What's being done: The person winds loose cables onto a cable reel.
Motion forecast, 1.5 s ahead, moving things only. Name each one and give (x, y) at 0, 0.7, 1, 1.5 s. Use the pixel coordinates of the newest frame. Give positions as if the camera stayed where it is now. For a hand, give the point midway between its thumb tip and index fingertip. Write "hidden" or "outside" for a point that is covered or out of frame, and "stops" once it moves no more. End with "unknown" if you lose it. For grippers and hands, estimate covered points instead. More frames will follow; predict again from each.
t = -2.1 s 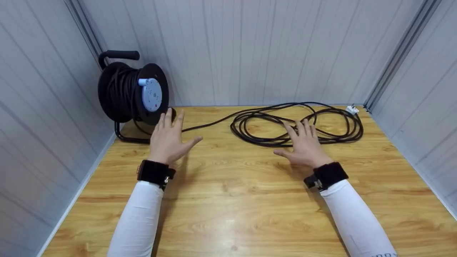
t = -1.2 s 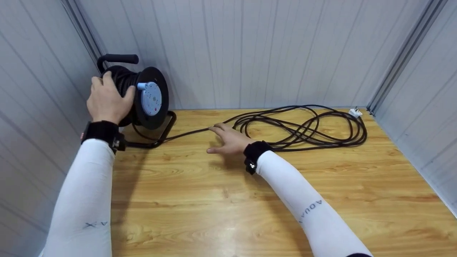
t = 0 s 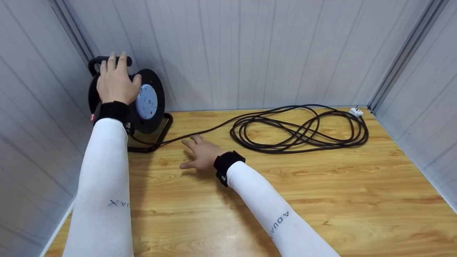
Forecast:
black cable reel with blue socket face: (136, 104) (138, 102) (141, 104) (148, 112)
left hand: (129, 61) (131, 62) (134, 63) (145, 73)

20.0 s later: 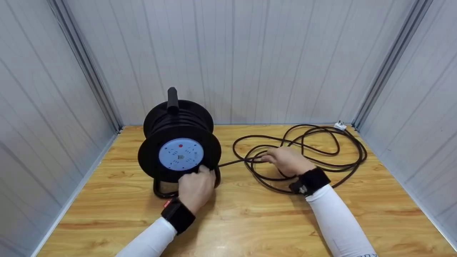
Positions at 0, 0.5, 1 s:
left hand: (204, 169) (185, 180) (173, 183)
right hand: (263, 159) (285, 150) (299, 150)

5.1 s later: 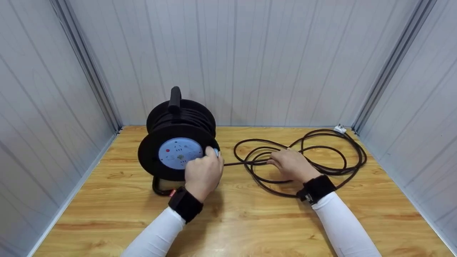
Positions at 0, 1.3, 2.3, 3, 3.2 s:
left hand: (212, 152) (199, 177) (182, 184) (157, 183) (153, 179)
right hand: (269, 162) (272, 162) (280, 153) stops

